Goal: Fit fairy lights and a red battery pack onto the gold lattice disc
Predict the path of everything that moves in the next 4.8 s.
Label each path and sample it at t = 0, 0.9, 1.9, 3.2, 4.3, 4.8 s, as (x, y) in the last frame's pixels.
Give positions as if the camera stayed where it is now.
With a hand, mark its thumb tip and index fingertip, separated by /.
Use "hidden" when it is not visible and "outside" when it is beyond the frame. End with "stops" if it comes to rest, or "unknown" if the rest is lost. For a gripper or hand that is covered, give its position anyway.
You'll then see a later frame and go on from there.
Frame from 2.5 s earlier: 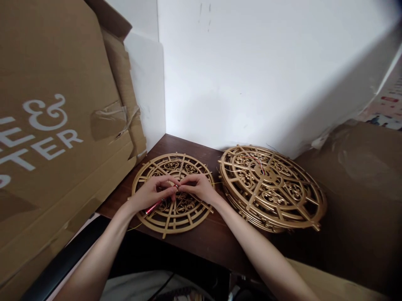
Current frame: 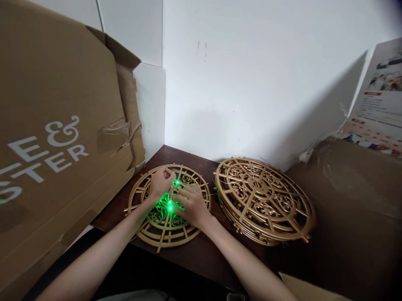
red cylindrical battery: (171, 192) (170, 193) (172, 195) (165, 190) (164, 200) (164, 202)
thin fairy light wire: (175, 189) (175, 187) (177, 190) (176, 184) (179, 184) (181, 182)
left hand: (174, 173)/(173, 175) (174, 174)/(172, 176) (173, 176)/(172, 177) (174, 173)/(170, 174) (181, 179)/(177, 180) (182, 181)/(179, 183)
right hand: (172, 201)/(176, 203) (170, 205)/(175, 205) (170, 205)/(175, 206) (183, 190)/(181, 195) (185, 186)/(181, 186) (186, 184)/(184, 186)

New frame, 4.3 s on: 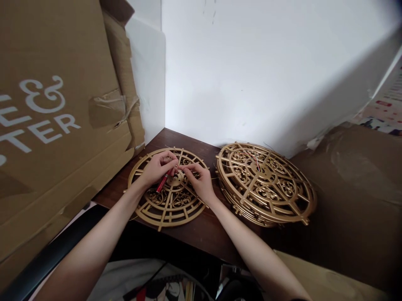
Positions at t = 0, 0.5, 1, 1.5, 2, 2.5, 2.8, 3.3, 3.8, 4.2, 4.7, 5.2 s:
red cylindrical battery: (163, 182) (163, 184) (159, 181) (159, 179) (159, 179) (159, 175) (166, 162) (169, 167) (172, 166) (173, 168) (173, 168) (168, 171)
thin fairy light wire: (179, 167) (181, 166) (177, 170) (174, 169) (178, 166) (183, 164) (184, 162) (186, 164) (185, 166) (187, 165) (191, 165) (193, 164)
left hand: (180, 162)/(176, 164) (182, 164)/(178, 166) (178, 160)/(175, 163) (177, 158)/(174, 161) (174, 155)/(171, 159) (166, 151)/(165, 150) (177, 158)/(179, 159) (185, 168)/(184, 171) (184, 167)/(183, 171) (187, 171)/(183, 175) (188, 171)/(185, 175) (181, 183)/(182, 172)
right hand: (185, 169)/(180, 169) (186, 168)/(184, 169) (178, 175)/(178, 179) (175, 181)/(172, 177) (183, 170)/(183, 173) (191, 165)/(191, 164) (191, 165)/(191, 164) (190, 167)/(191, 160) (186, 166)/(184, 171) (187, 166)/(185, 167) (196, 163)/(194, 164) (198, 161)/(197, 163)

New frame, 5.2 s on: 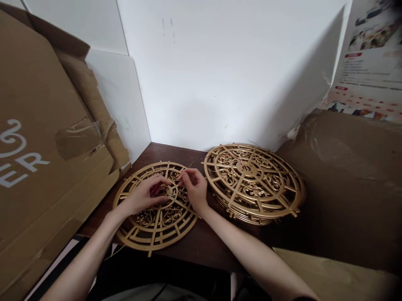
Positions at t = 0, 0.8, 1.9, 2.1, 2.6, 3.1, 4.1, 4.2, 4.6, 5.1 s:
red cylindrical battery: (155, 189) (149, 182) (133, 205) (142, 210) (157, 195) (157, 195) (157, 206) stops
thin fairy light wire: (179, 177) (165, 182) (160, 185) (165, 186) (173, 180) stops
left hand: (170, 198)/(171, 187) (162, 183)/(161, 183) (159, 176)/(160, 178) (168, 184)/(166, 186) (177, 182)/(173, 184) (176, 184)/(173, 187) (169, 182)/(165, 177) (169, 183)/(165, 177) (173, 185)/(170, 181) (173, 186)/(172, 179)
right hand: (182, 174)/(183, 176) (172, 184)/(174, 187) (160, 193)/(161, 195) (162, 191)/(163, 192) (173, 179)/(174, 179) (171, 182)/(172, 181) (175, 179)/(177, 180) (174, 179)/(176, 180) (173, 180)/(174, 180) (173, 182)/(173, 182)

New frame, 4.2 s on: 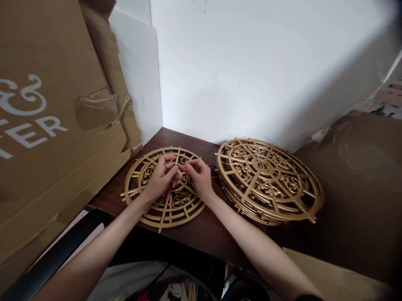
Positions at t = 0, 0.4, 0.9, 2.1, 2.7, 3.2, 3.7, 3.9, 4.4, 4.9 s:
red cylindrical battery: (166, 189) (166, 188) (167, 190) (166, 190) (164, 174) (162, 174) (164, 175) stops
thin fairy light wire: (181, 166) (182, 165) (182, 166) (182, 167) (167, 179) (168, 178) (169, 179) (170, 179) (171, 177) (170, 173)
left hand: (180, 167)/(176, 161) (183, 170)/(180, 166) (184, 171)/(183, 164) (183, 171)/(181, 166) (166, 157)/(163, 156) (162, 155)/(160, 156) (164, 156)/(161, 157) (166, 156)/(162, 157) (164, 157)/(158, 159) (165, 158)/(158, 159)
right hand: (185, 164)/(187, 165) (184, 165)/(184, 166) (184, 167)/(184, 167) (186, 166)/(186, 167) (163, 192)/(163, 195) (167, 188)/(171, 194) (171, 186)/(172, 191) (171, 187)/(173, 192) (173, 185)/(176, 191) (174, 178)/(173, 182)

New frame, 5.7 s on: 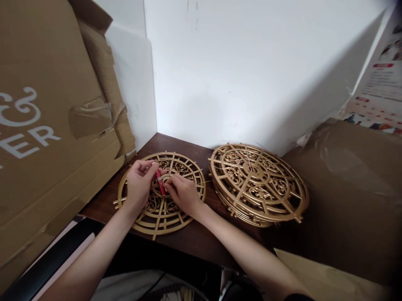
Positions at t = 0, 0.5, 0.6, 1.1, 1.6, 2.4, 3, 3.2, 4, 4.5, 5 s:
red cylindrical battery: (160, 183) (159, 183) (160, 185) (158, 183) (159, 185) (158, 184) (149, 184) (154, 183) (157, 182) (159, 180) (152, 184)
thin fairy light wire: (164, 176) (163, 176) (164, 178) (163, 177) (163, 177) (164, 179) (178, 175) (179, 176) (182, 173) (174, 174) (166, 174)
left hand: (161, 165)/(152, 164) (163, 166)/(154, 164) (163, 167)/(155, 164) (159, 165)/(152, 164) (163, 166)/(155, 164) (157, 164)/(152, 164) (154, 163)/(152, 160) (166, 173)/(160, 160) (173, 186)/(179, 180) (172, 178)/(177, 177) (164, 169)/(165, 168)
right hand: (165, 185)/(166, 188) (163, 188)/(165, 191) (164, 187)/(165, 191) (164, 187)/(164, 190) (163, 188)/(165, 190) (170, 184)/(167, 190) (197, 163)/(187, 172) (197, 162)/(188, 169) (189, 168)/(190, 164) (176, 179)/(171, 167) (172, 175)/(169, 180)

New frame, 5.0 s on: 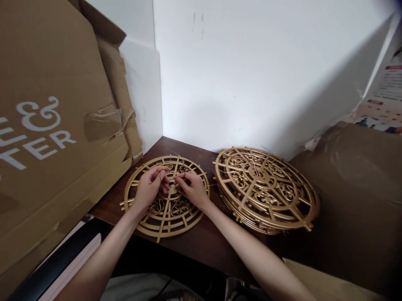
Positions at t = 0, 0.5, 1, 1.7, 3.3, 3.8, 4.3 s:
red cylindrical battery: (157, 186) (154, 187) (153, 187) (148, 188) (165, 177) (164, 178) hidden
thin fairy light wire: (171, 176) (171, 179) (167, 182) (161, 176) (173, 177) (172, 176) hidden
left hand: (169, 172)/(170, 170) (170, 173)/(168, 169) (164, 172)/(160, 160) (149, 168)/(139, 154) (175, 177)/(174, 179) (174, 177)/(175, 179) unknown
right hand: (176, 177)/(173, 182) (173, 183)/(170, 188) (167, 190)/(162, 194) (170, 184)/(169, 190) unknown

